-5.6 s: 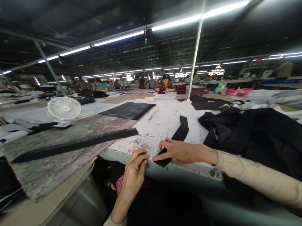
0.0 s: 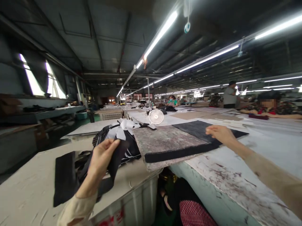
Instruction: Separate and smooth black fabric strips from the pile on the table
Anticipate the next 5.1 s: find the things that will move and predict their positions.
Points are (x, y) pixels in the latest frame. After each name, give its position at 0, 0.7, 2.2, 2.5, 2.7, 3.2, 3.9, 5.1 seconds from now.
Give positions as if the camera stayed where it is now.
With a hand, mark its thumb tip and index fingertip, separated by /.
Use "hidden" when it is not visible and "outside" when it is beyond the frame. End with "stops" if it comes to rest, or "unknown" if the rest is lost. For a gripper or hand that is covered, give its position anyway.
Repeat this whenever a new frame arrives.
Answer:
black fabric strip: (112, 166) (195, 187) (196, 177) (226, 208) (241, 217) outside outside outside
left hand: (118, 141)/(114, 146) (190, 210)/(188, 213) unknown
right hand: (207, 131)/(207, 131) (204, 148)/(225, 153) (256, 153)/(251, 158) (271, 184)/(256, 165) (280, 195)/(258, 175) outside outside outside

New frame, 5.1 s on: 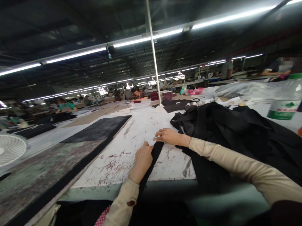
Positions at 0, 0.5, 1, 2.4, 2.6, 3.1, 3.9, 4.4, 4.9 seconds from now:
black fabric strip: (147, 173) (144, 178) (145, 182) (151, 176) (150, 177) (151, 177) (152, 155) (152, 156) (150, 157)
left hand: (150, 150)/(154, 152) (148, 152)/(151, 152) (139, 164)/(147, 163) (144, 158)/(148, 161) (143, 160)/(147, 160) (143, 164)/(144, 162) (144, 154)/(147, 156) (142, 157)/(146, 157) (143, 161)/(144, 160)
right hand: (160, 139)/(155, 140) (161, 140)/(154, 141) (166, 144)/(152, 148) (163, 140)/(151, 144) (161, 142)/(149, 148) (164, 144)/(148, 150) (160, 138)/(151, 140) (161, 141)/(148, 146) (162, 142)/(147, 150)

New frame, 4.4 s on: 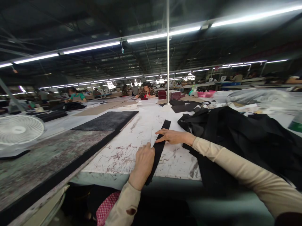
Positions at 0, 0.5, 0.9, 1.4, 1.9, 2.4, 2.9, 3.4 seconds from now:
black fabric strip: (158, 153) (156, 153) (157, 148) (157, 144) (159, 141) (160, 138) stops
left hand: (149, 152)/(152, 152) (149, 156)/(150, 155) (147, 158)/(150, 157) (144, 162)/(147, 162) (145, 158)/(148, 160) (142, 157)/(145, 155) (140, 161)/(143, 163) (136, 163)/(141, 163)
right hand: (168, 139)/(155, 143) (169, 141)/(154, 146) (167, 138)/(155, 141) (167, 148)/(149, 151) (168, 147)/(149, 152) (161, 150)/(146, 152) (163, 151)/(146, 154) (161, 155)/(142, 161)

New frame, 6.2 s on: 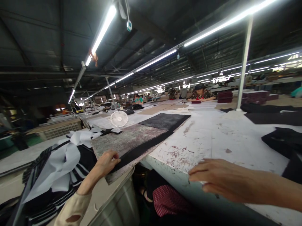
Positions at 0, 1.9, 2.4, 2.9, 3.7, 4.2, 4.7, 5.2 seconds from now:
long black fabric strip: (146, 146) (142, 187) (180, 197) (185, 191) (207, 180) (210, 179) (214, 179) (214, 180)
left hand: (120, 159)/(119, 161) (105, 182)/(105, 180) unknown

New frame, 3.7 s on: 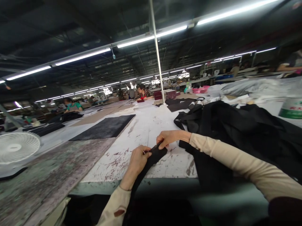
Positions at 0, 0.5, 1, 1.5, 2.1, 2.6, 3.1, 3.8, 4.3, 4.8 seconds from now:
long black fabric strip: (142, 174) (147, 170) (149, 168) (149, 169) (151, 167) (142, 172) (143, 176) (153, 170) (151, 174) (152, 173)
left hand: (149, 153)/(151, 151) (152, 147)/(154, 144) (153, 147)/(156, 146) (153, 146)/(156, 146) (153, 146)/(157, 148) (149, 148)/(152, 148) (141, 159)/(148, 158) (150, 147)/(156, 148) (145, 158)/(150, 159) (144, 159)/(150, 159)
right hand: (161, 150)/(160, 148) (164, 141)/(162, 141) (162, 137)/(158, 139) (161, 138)/(160, 140) (164, 133)/(159, 134) (166, 138)/(157, 139) (168, 141)/(155, 144) (166, 131)/(156, 132) (167, 139)/(155, 142) (165, 142)/(151, 148)

